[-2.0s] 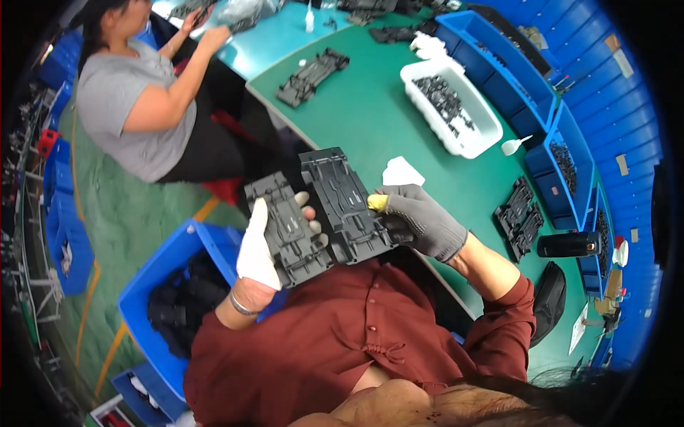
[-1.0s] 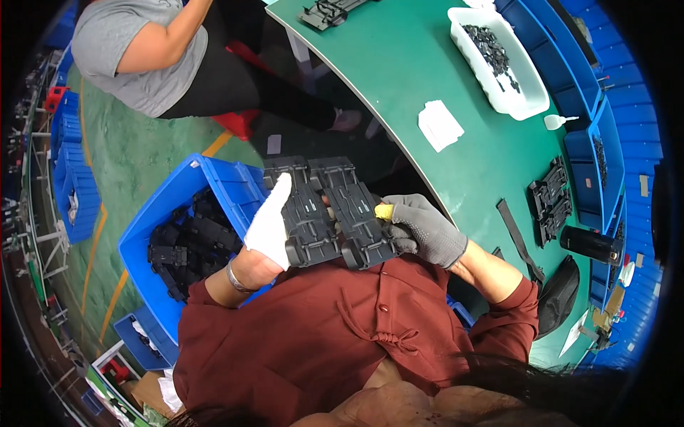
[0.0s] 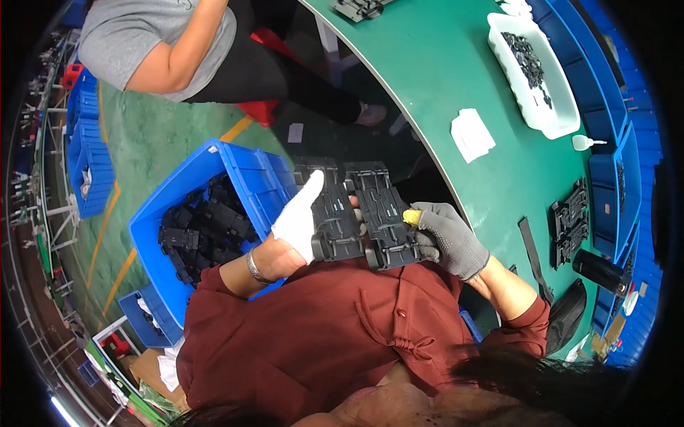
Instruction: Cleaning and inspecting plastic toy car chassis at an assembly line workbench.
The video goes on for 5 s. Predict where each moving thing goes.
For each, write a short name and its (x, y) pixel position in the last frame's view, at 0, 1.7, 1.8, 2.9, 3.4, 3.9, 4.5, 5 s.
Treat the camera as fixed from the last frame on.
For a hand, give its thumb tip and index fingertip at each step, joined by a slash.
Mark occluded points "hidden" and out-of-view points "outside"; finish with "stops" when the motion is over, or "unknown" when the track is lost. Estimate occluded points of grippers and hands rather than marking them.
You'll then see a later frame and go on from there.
black plastic toy car chassis: (329, 209) (456, 17) stops
black plastic toy car chassis: (381, 213) (543, 159) (547, 155) (450, 35) (440, 49) (390, 80) (354, 148) (350, 151)
crumpled white cleaning cloth: (515, 7) (515, 7) (515, 7) (515, 7) (538, 23) (535, 113) (375, 194) (364, 189)
left hand: (317, 171)/(358, 189) outside outside (419, 4)/(471, 21) (406, 19)/(459, 34) (350, 54)/(410, 54) (334, 134)/(385, 134) (332, 143)/(383, 147)
right hand: (412, 213)/(413, 227) (558, 189)/(541, 199) (562, 185)/(545, 194) (528, 32)/(521, 26) (546, 20)/(538, 18) (549, 73)/(532, 57) (381, 201)/(390, 200) (375, 209)/(369, 195)

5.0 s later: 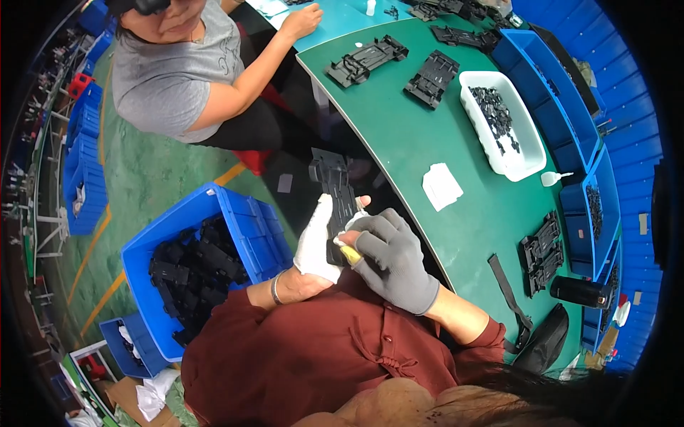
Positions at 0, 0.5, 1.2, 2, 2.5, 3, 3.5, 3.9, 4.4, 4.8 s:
black plastic toy car chassis: (337, 203) (338, 204) (340, 207) (338, 211) (339, 208) (346, 207) (344, 203) (347, 205) (344, 202) (338, 172)
crumpled white cleaning cloth: (347, 235) (340, 245) (346, 248) (378, 272) (379, 276) (386, 226) (383, 224) (380, 225) (384, 223) (406, 230)
left hand: (321, 196)/(364, 200) (327, 197)/(369, 200) (326, 200)/(368, 201) (316, 194)/(359, 193) (317, 192)/(366, 197) (323, 196)/(369, 197) (350, 231)/(380, 232) (338, 248)/(352, 235) (333, 282)/(336, 270) (361, 258)/(358, 251)
right hand: (357, 252)/(352, 239) (357, 261)/(349, 245) (358, 268)/(351, 246) (383, 257)/(380, 254) (381, 267)/(381, 257) (364, 264)/(353, 245) (361, 264)/(351, 243) (358, 263)/(350, 245) (355, 267)/(352, 250) (356, 263)/(350, 250)

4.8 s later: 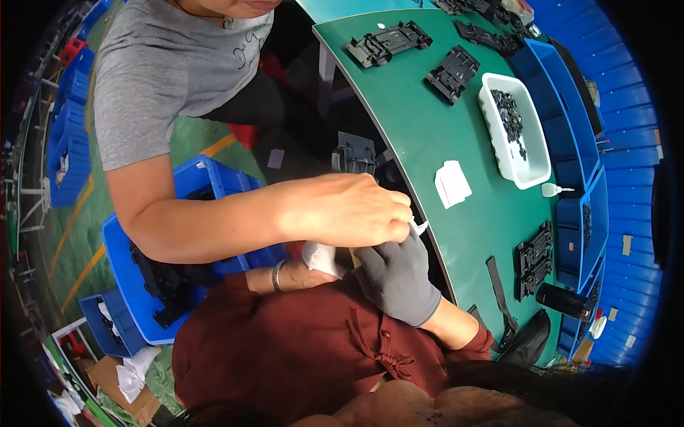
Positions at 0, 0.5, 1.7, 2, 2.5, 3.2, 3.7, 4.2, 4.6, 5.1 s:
black plastic toy car chassis: (356, 158) (351, 198) (357, 184) (364, 182) (384, 196) (398, 204) (403, 204) (402, 204) (403, 204) (394, 205)
crumpled white cleaning cloth: (418, 226) (463, 248) (486, 251) (486, 258) (396, 267) (382, 264) (375, 261) (375, 262) (377, 261) (385, 262)
left hand: (372, 252)/(370, 245) (336, 195)/(381, 198) (336, 192)/(383, 195) (336, 195)/(393, 188) (360, 216)/(403, 200) (377, 231)/(407, 213) (379, 231)/(406, 215) (383, 226)/(407, 216) (383, 225)/(406, 218) (373, 213)/(407, 212)
right hand: (362, 256)/(358, 242) (438, 270)/(446, 255) (474, 263)/(479, 249) (477, 271)/(478, 249) (396, 283)/(399, 251) (382, 270)/(382, 252) (387, 269)/(378, 251) (383, 263)/(376, 252) (385, 263)/(380, 254) (392, 266)/(389, 253)

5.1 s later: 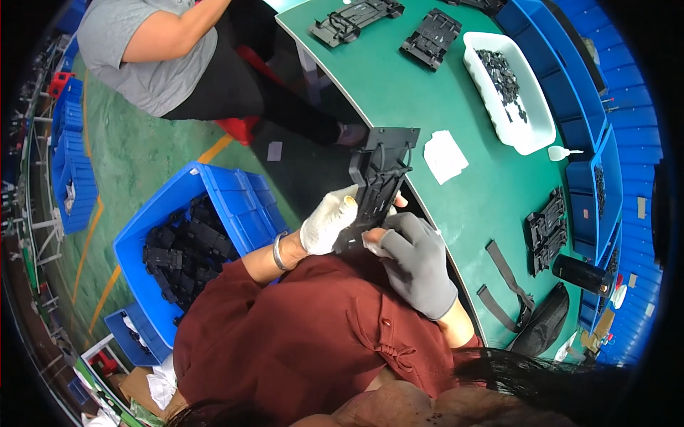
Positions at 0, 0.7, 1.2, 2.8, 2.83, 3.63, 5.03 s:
black plastic toy car chassis: (377, 188) (358, 179) (363, 172) (434, 147) (433, 147) (436, 151) (439, 163)
crumpled white cleaning cloth: (376, 249) (414, 279) (429, 274) (552, 186) (550, 183) (540, 198) (486, 311)
left hand: (351, 200)/(396, 192) (319, 177)/(391, 186) (311, 158)/(395, 178) (401, 116)/(458, 138) (402, 116)/(458, 138) (407, 118)/(458, 132) (418, 152)/(460, 157)
right hand: (385, 252)/(378, 239) (407, 285)/(394, 273) (417, 280)/(402, 268) (511, 190)/(524, 168) (510, 188)/(521, 169) (505, 185)/(510, 176) (446, 223)/(449, 214)

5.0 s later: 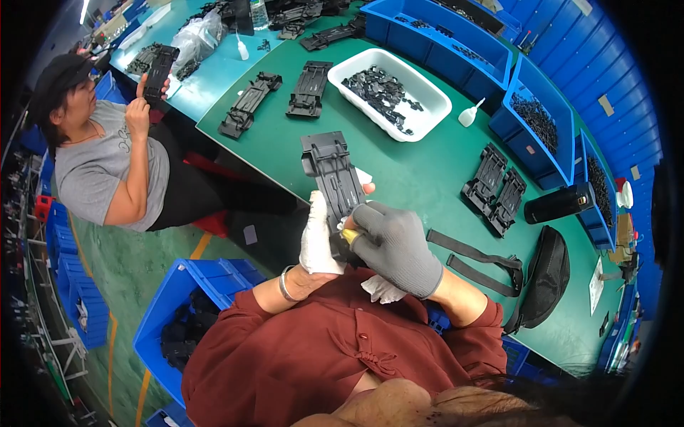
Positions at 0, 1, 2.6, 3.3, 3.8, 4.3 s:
black plastic toy car chassis: (337, 190) (334, 191) (328, 194) (329, 187) (333, 177) (316, 180)
crumpled white cleaning cloth: (382, 286) (377, 286) (434, 203) (438, 183) stops
left hand: (314, 190)/(355, 176) (310, 190)/(354, 178) (300, 182)/(347, 175) (297, 176)/(351, 173) (304, 163)/(355, 161) (289, 167)/(324, 156)
right hand: (360, 234)/(358, 226) (350, 236)/(349, 229) (438, 173)/(434, 162) (448, 169)/(446, 154) (387, 209)/(385, 196) (368, 210)/(364, 188)

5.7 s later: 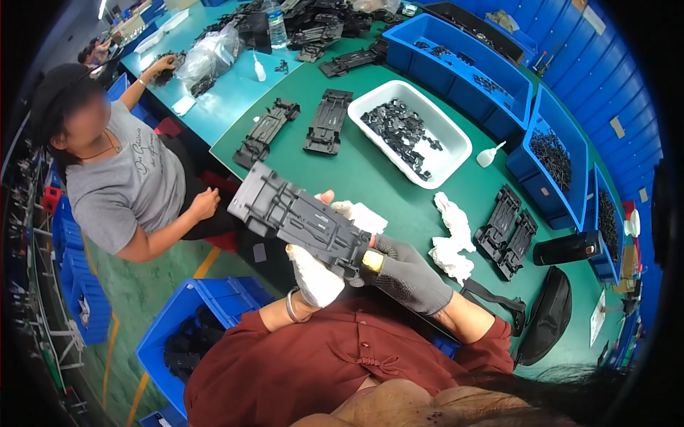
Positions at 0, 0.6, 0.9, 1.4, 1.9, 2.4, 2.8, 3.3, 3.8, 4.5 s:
black plastic toy car chassis: (302, 221) (334, 265) (343, 276) (348, 273) (356, 255) (356, 256) (355, 271) (396, 300) (478, 212) (466, 201)
left hand: (285, 245)/(317, 193) (305, 216)/(355, 216) (343, 254)/(367, 243) (342, 267)/(348, 260) (350, 273)/(350, 265) (349, 276)/(348, 272) (344, 265)/(351, 250) (407, 280)/(411, 279) (460, 194)/(473, 196) (462, 172)/(465, 168)
right hand: (370, 255)/(355, 251) (399, 230)/(383, 233) (382, 232)/(372, 223) (379, 272)/(377, 261) (369, 275)/(366, 261) (363, 279)/(362, 263) (381, 269)/(379, 245) (446, 301)/(427, 263) (476, 269)/(493, 237) (490, 230)/(487, 218)

